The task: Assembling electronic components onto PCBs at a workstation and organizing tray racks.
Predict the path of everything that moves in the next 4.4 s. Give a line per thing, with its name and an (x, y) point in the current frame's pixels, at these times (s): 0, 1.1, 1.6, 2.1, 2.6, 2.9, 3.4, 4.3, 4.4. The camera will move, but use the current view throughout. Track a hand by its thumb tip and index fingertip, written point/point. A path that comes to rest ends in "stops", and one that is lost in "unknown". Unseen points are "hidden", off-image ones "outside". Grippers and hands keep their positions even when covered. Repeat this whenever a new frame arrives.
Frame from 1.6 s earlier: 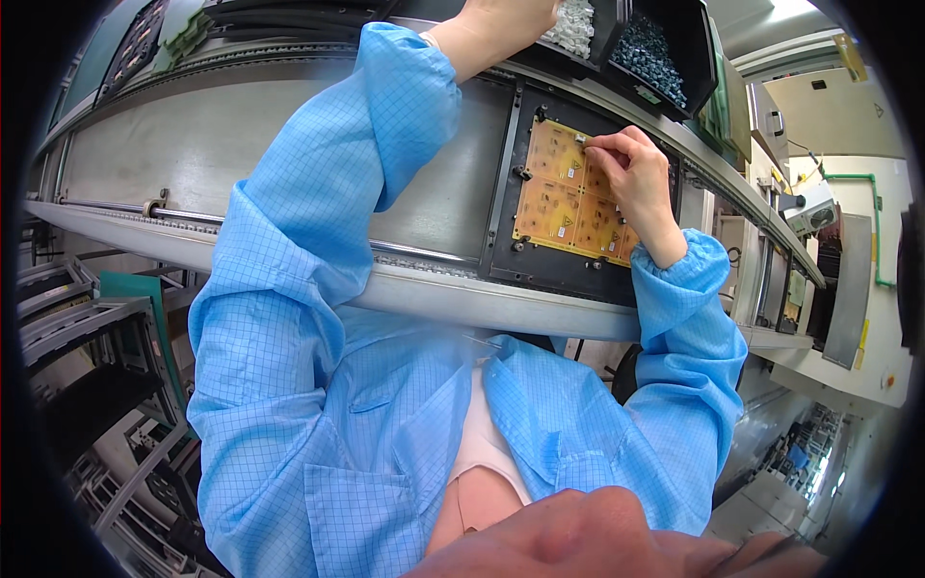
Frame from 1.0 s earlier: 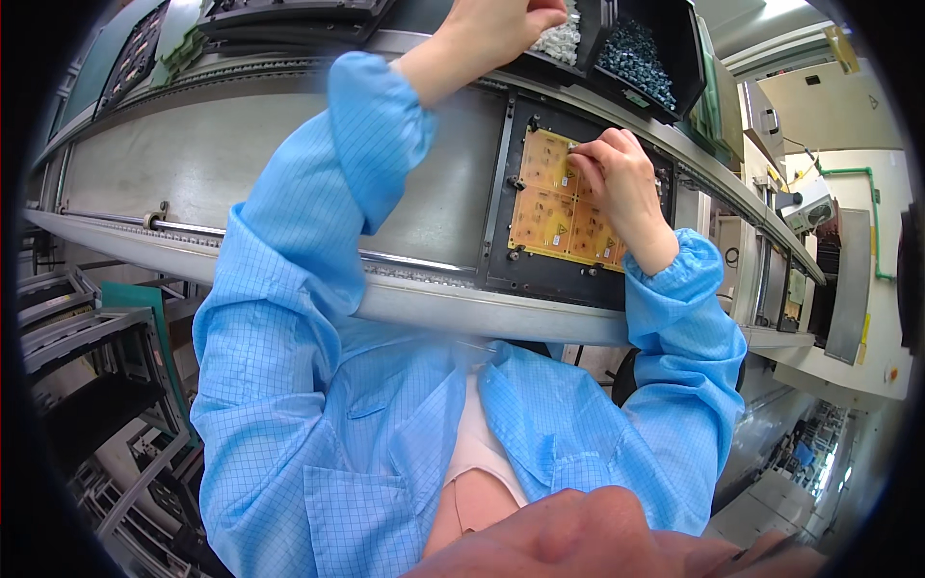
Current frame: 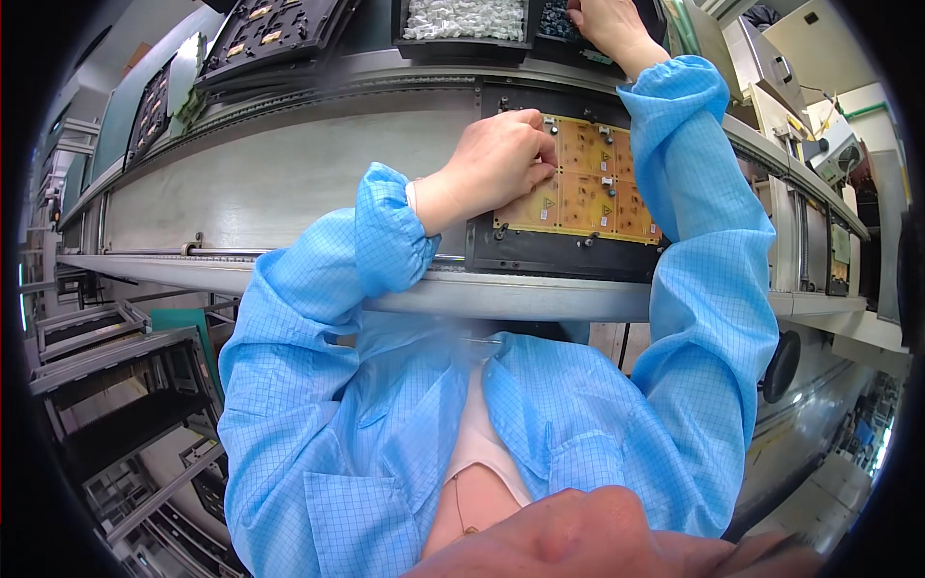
green cover plate: (185, 75) (185, 75) (185, 75) (185, 75) (185, 75) (185, 75) (185, 75) (203, 20) (193, 27)
small dark capacitor: hidden (606, 166) (538, 169) (529, 180) (524, 177) (524, 178) (500, 170) stops
left hand: (547, 168)/(548, 163) (483, 15)/(478, 12) (562, 165)/(561, 155) (486, 19)/(482, 14) (476, 63)/(483, 47) (463, 198)/(483, 187) (438, 198)/(461, 188) (224, 21)/(193, 42) (209, 28)/(182, 49)
right hand: (583, 13)/(589, 13) (622, 165)/(601, 147) (580, 165)/(570, 151) (584, 184)/(581, 175) (583, 183)/(583, 175) (589, 179)/(590, 172) (655, 137)/(657, 135) (680, 156)/(679, 157) (682, 162)/(681, 162)

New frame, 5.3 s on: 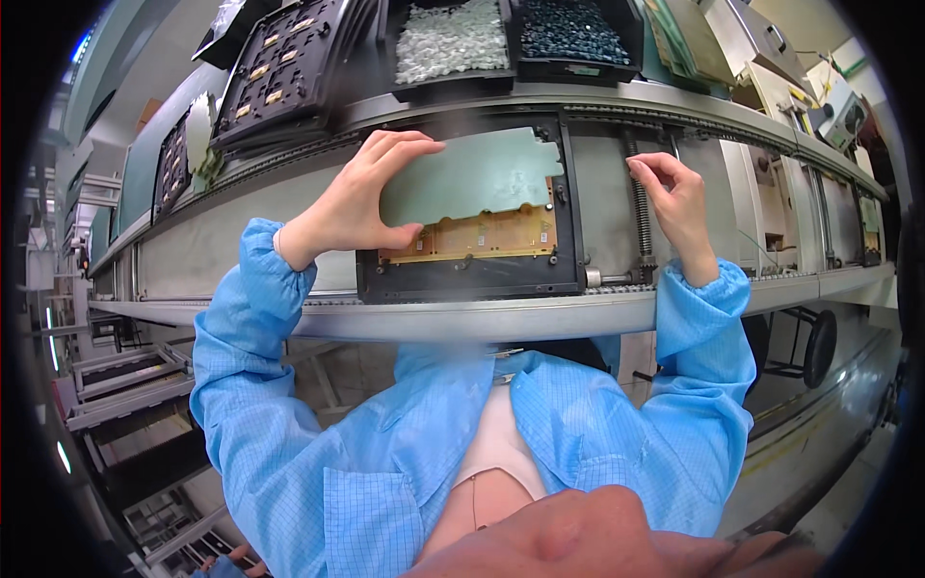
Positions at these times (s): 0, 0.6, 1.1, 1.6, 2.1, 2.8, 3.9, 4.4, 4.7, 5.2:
black carrier with yellow PCB: (470, 224) (470, 224) (470, 224) (470, 224) (525, 246) (497, 234) (744, 170) (767, 224) stops
green cover plate: (470, 176) (474, 192) (507, 189) (517, 196) (548, 192) (762, 194) stops
black carrier tray: (282, 69) (282, 69) (282, 69) (282, 69) (282, 69) (282, 69) (407, 9) (373, 68) (367, 192) (503, 181)
left hand: (408, 222)/(440, 150) (410, 233)/(445, 164) (450, 215)/(461, 146) (450, 235)/(467, 157) (430, 248)/(440, 170) (389, 203)/(376, 166) (345, 49)/(317, 72) (340, 118)/(289, 123) (295, 250)/(248, 217) (411, 140)/(392, 116)
right hand: (636, 165)/(632, 162) (615, 189)/(613, 186) (655, 205)/(653, 198) (636, 230)/(639, 215) (621, 238)/(626, 231) (590, 214)/(588, 202) (691, 186)/(702, 188) (686, 174)/(694, 169) (544, 100)/(523, 123) (601, 139)/(582, 156)

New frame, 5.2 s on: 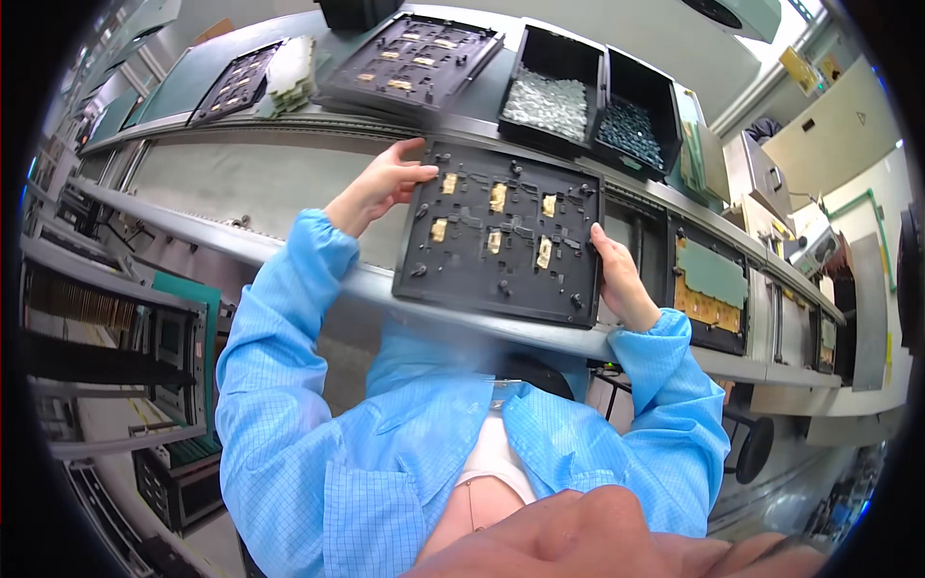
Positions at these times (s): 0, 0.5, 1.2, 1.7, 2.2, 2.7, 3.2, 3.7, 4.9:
black carrier tray: (503, 231) (528, 236) (551, 235) (542, 234) (564, 178) (526, 235) (534, 239) (557, 231) (627, 195)
left hand: (433, 170)/(422, 144) (471, 168)/(461, 155) (453, 188)/(471, 169) (450, 184)/(471, 172) (445, 153)/(450, 119) (454, 195)/(452, 187) (460, 193)/(457, 182) (449, 179)/(448, 163) (242, 314)/(219, 320)
right hand: (594, 225)/(572, 237) (615, 234)/(595, 243) (664, 257)/(670, 240) (631, 262)/(628, 243) (653, 230)/(653, 211) (613, 240)/(603, 241) (619, 241)/(615, 238) (543, 233)/(539, 226) (691, 184)/(693, 172)

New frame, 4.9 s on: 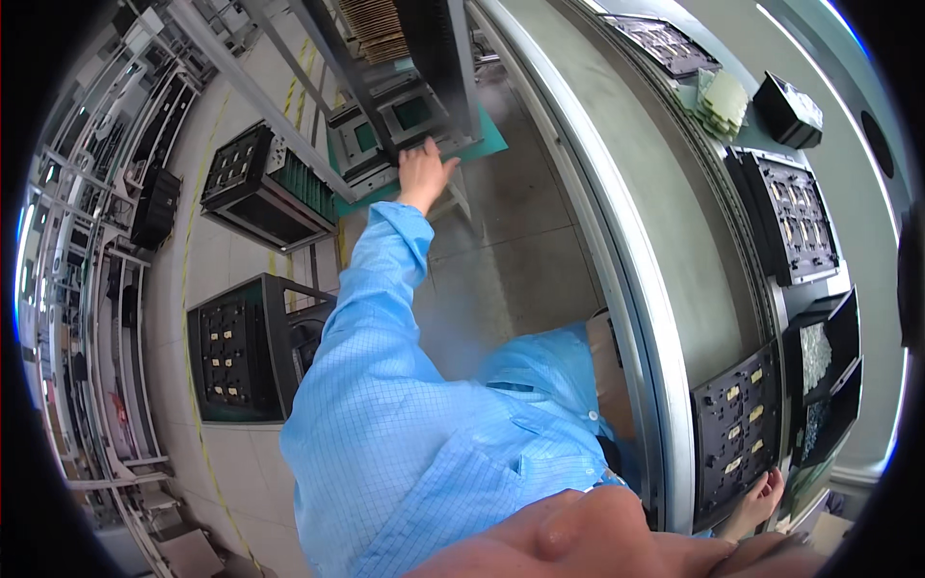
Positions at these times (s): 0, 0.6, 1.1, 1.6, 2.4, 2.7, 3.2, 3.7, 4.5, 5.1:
black carrier tray: (737, 431) (635, 57) stops
black carrier tray: (236, 162) (236, 162) (236, 162) (236, 162) (236, 162) (236, 162) (234, 147) (254, 158) (200, 191) (236, 345)
left hand: (454, 162)/(433, 142) (435, 176)/(438, 158) (542, 175)/(570, 165) (429, 165)/(456, 146) (155, 32)/(163, 7) (236, 144)/(240, 138) (265, 178)/(273, 197) (270, 180)/(276, 210) (228, 227)/(229, 243) (250, 389)/(253, 396)
right hand: (768, 475)/(778, 471) (724, 347)/(734, 345) (684, 381)/(700, 386) (718, 348)/(740, 350) (655, 192)/(660, 202) (585, 10)/(582, 26) outside (458, 62)/(454, 56) (435, 164)/(439, 163) (581, 144)/(579, 146)

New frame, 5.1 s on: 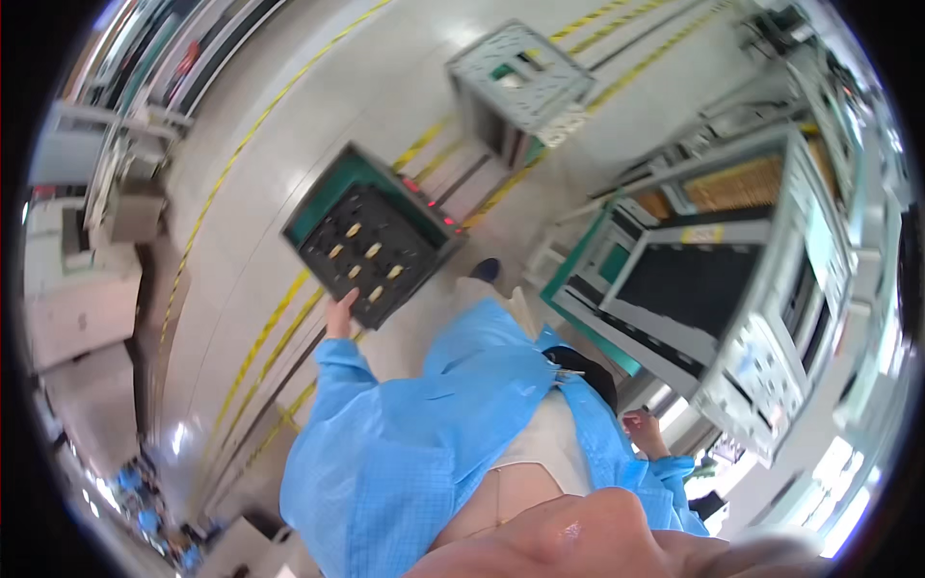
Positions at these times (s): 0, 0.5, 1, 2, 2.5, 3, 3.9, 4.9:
black carrier tray: (364, 254) (381, 266) (381, 266) (381, 266) (381, 266) hidden hidden hidden
empty metal magazine rack: (701, 296) (731, 298) (744, 295) (641, 269) (611, 201) (686, 196) stops
metal magazine rack with yellow PCBs: (744, 159) (744, 159) (744, 159) (744, 159) (744, 159) (744, 159) (761, 338) (773, 310)
left hand: (350, 295)/(345, 292) (700, 244)/(701, 250) (750, 272)/(734, 271) (612, 93)/(599, 56) (525, 20)/(529, 10) (657, 63)/(691, 31) (825, 306)/(812, 320) (854, 246)/(851, 232)
right hand: (627, 419)/(627, 415) (800, 405)/(779, 377) (800, 389)/(787, 380) (737, 355)/(723, 345) (726, 290)/(714, 285) (765, 344)/(765, 328) (813, 409)/(802, 406) (804, 368)/(794, 349)

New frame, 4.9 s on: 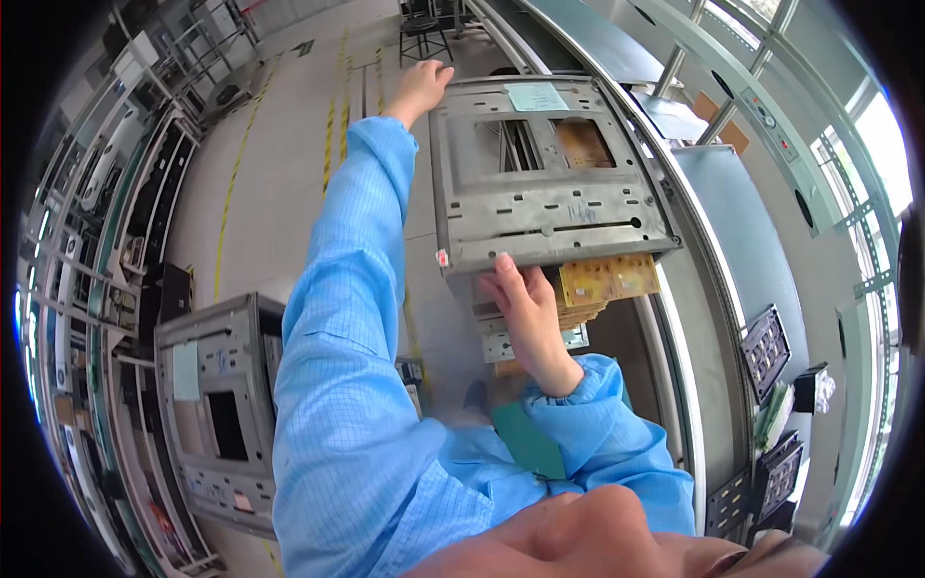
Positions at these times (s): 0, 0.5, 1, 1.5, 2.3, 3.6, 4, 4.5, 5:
metal magazine rack with yellow PCBs: (546, 188) (486, 201) (461, 205) (443, 205) (451, 240) (399, 213) (390, 204) (392, 186) (410, 178)
left hand: (452, 68)/(444, 67) (449, 55)/(436, 67) (425, 56)/(413, 75) (390, 72)/(382, 91) (437, 79)/(422, 85) (377, 58)/(375, 75) (368, 63)/(366, 82) (353, 47)/(351, 66) (386, 34)/(384, 53)
right hand: (505, 259)/(497, 254) (491, 224)/(479, 223) (499, 237)/(490, 242) (484, 264)/(480, 267) (466, 310)/(485, 318) (421, 275)/(465, 285) (425, 252)/(474, 264) (445, 260)/(504, 261) (450, 274)/(515, 275)

